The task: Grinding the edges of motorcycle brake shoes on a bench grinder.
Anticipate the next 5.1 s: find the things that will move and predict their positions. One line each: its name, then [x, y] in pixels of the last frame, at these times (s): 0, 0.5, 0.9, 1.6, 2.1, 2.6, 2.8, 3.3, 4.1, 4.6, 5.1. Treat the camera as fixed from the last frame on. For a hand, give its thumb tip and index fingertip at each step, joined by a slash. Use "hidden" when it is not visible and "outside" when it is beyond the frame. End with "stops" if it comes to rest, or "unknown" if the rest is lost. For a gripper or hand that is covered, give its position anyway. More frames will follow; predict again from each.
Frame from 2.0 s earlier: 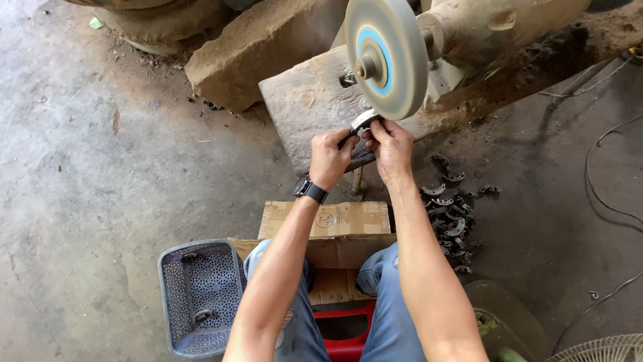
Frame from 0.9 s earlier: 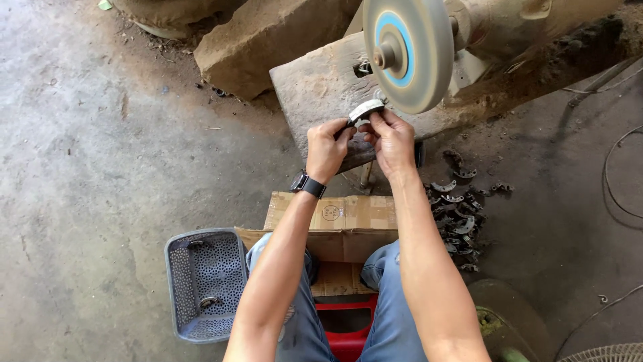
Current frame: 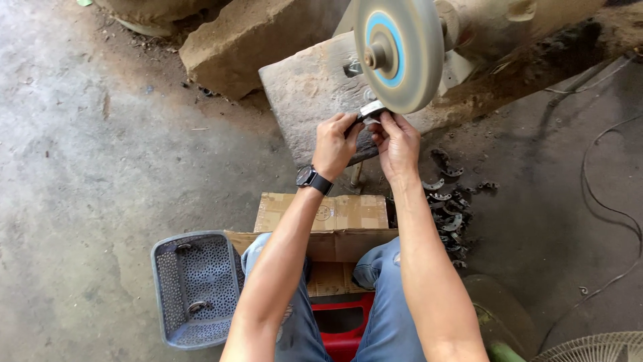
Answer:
curved metal brake shoe: [370, 112] [361, 112] [362, 108] [358, 114] [359, 109] [361, 112] [362, 114] [374, 111] [360, 112] [380, 117] [394, 116]
left hand: [362, 124]/[360, 115] [346, 126]/[345, 117] [350, 125]/[349, 117] [348, 130]/[347, 123] [348, 127]/[345, 119] [349, 130]/[347, 121] [354, 128]/[351, 120] [358, 126]/[356, 117] [351, 125]/[348, 118] [367, 125]/[365, 117] [379, 120]/[376, 123]
right hand: [386, 113]/[381, 106] [370, 116]/[365, 110] [372, 112]/[367, 107] [370, 115]/[364, 108] [368, 111]/[363, 106] [370, 116]/[365, 109] [376, 115]/[372, 108] [384, 115]/[378, 109] [375, 114]/[370, 109] [395, 121]/[387, 117] [406, 121]/[398, 119]

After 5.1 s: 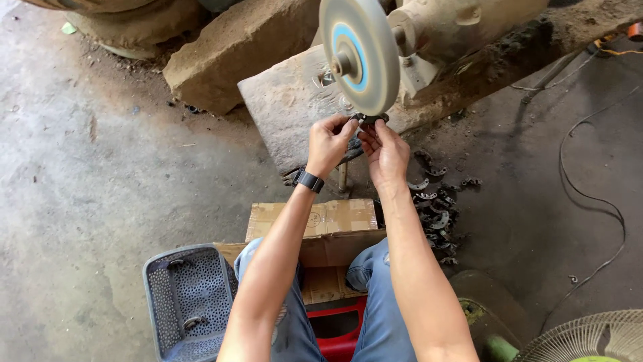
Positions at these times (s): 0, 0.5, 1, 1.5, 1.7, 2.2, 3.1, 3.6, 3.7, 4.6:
curved metal brake shoe: [368, 119] [342, 121] [359, 120] [347, 120] [325, 134] [147, 236] [194, 272] hidden hidden hidden
left hand: [353, 123]/[352, 126] [336, 137]/[336, 134] [346, 129]/[350, 116] [332, 133]/[331, 125] [317, 149]/[316, 139] [209, 225]/[207, 213] [214, 270]/[211, 272] [188, 224]/[189, 217] [206, 210]/[208, 202] [420, 220]/[423, 208]
right hand: [380, 122]/[372, 121] [358, 119]/[351, 117] [373, 121]/[368, 117] [356, 119]/[350, 113] [336, 124]/[329, 124] [197, 198]/[195, 195] [174, 249]/[175, 238] [212, 217]/[213, 209] [247, 211]/[248, 203] [403, 204]/[409, 202]

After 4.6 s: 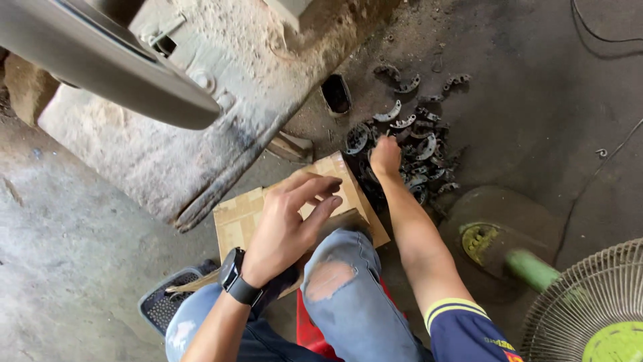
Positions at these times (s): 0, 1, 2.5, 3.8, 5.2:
curved metal brake shoe: [387, 139] [247, 127] [214, 123] [206, 129] [212, 134]
left hand: [335, 201]/[336, 183] [237, 160]/[235, 148] [202, 143]/[195, 133] [200, 152]/[190, 144] [213, 158]/[207, 154]
right hand: [373, 146]/[379, 142] [260, 124]/[251, 114] [234, 111]/[228, 101] [224, 116]/[218, 111] [231, 119]/[224, 113]

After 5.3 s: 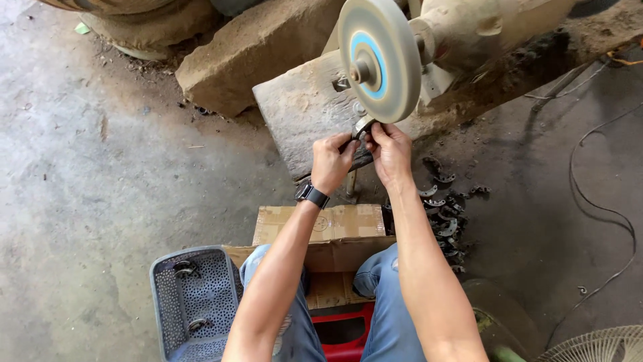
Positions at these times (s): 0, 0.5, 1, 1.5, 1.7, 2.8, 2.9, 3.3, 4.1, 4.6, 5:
curved metal brake shoe: [364, 126] [359, 122] [353, 121] [370, 125] [368, 119] [356, 121] [357, 123] [359, 125] [377, 126] stops
left hand: [357, 143]/[352, 139] [350, 141]/[346, 137] [344, 138]/[339, 132] [364, 133]/[362, 127] [359, 132]/[357, 124] [346, 137]/[343, 128] [348, 135]/[345, 126] [353, 129]/[351, 121] [372, 129]/[369, 125] stops
right hand: [376, 123]/[371, 120] [367, 122]/[362, 121] [364, 120]/[358, 118] [387, 120]/[382, 115] [382, 118]/[376, 113] [367, 123]/[360, 119] [370, 123]/[364, 118] [377, 123]/[371, 117] [397, 119]/[392, 116] stops

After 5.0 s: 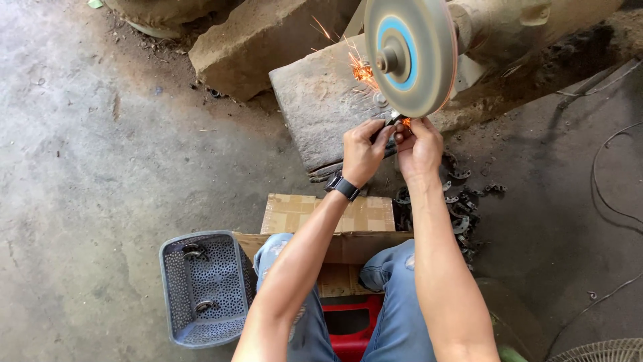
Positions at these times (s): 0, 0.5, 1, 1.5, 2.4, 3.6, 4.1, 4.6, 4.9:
curved metal brake shoe: [396, 118] [393, 114] [397, 117] [393, 118] [398, 121] [392, 121] [399, 118] [383, 115] [378, 115]
left hand: [391, 127]/[387, 122] [381, 127]/[379, 120] [394, 125]/[392, 116] [388, 127]/[387, 120] [395, 122]/[393, 114] [388, 125]/[385, 118] [390, 136]/[389, 130] [367, 129]/[367, 121] [367, 127]/[366, 119]
right hand: [415, 112]/[409, 108] [411, 114]/[404, 110] [423, 109]/[417, 106] [418, 112]/[412, 108] [420, 114]/[417, 108] [413, 114]/[408, 107] [413, 114]/[408, 112] [397, 118]/[389, 112] [391, 119]/[383, 114]

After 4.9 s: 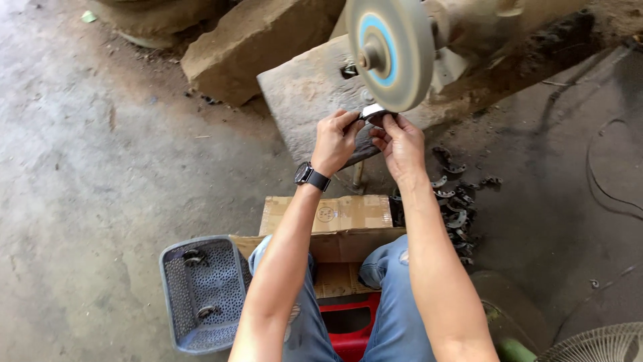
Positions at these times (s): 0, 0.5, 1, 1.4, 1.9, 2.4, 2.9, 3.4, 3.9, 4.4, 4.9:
curved metal brake shoe: [373, 112] [383, 107] [365, 105] [362, 112] [364, 108] [360, 108] [367, 108] [366, 106] [362, 107] [365, 112] [364, 106]
left hand: [362, 123]/[361, 115] [374, 116]/[373, 109] [348, 120]/[348, 112] [353, 130]/[351, 124] [351, 126]/[350, 117] [344, 124]/[343, 116] [353, 125]/[351, 117] stops
right hand: [387, 115]/[379, 111] [399, 109]/[392, 104] [377, 109]/[371, 104] [376, 113]/[371, 108] [374, 110]/[369, 106] [372, 111]/[366, 107] [377, 112]/[371, 107] [378, 111]/[370, 107] [379, 112]/[371, 109] [378, 115]/[370, 112] [379, 110]/[370, 106]

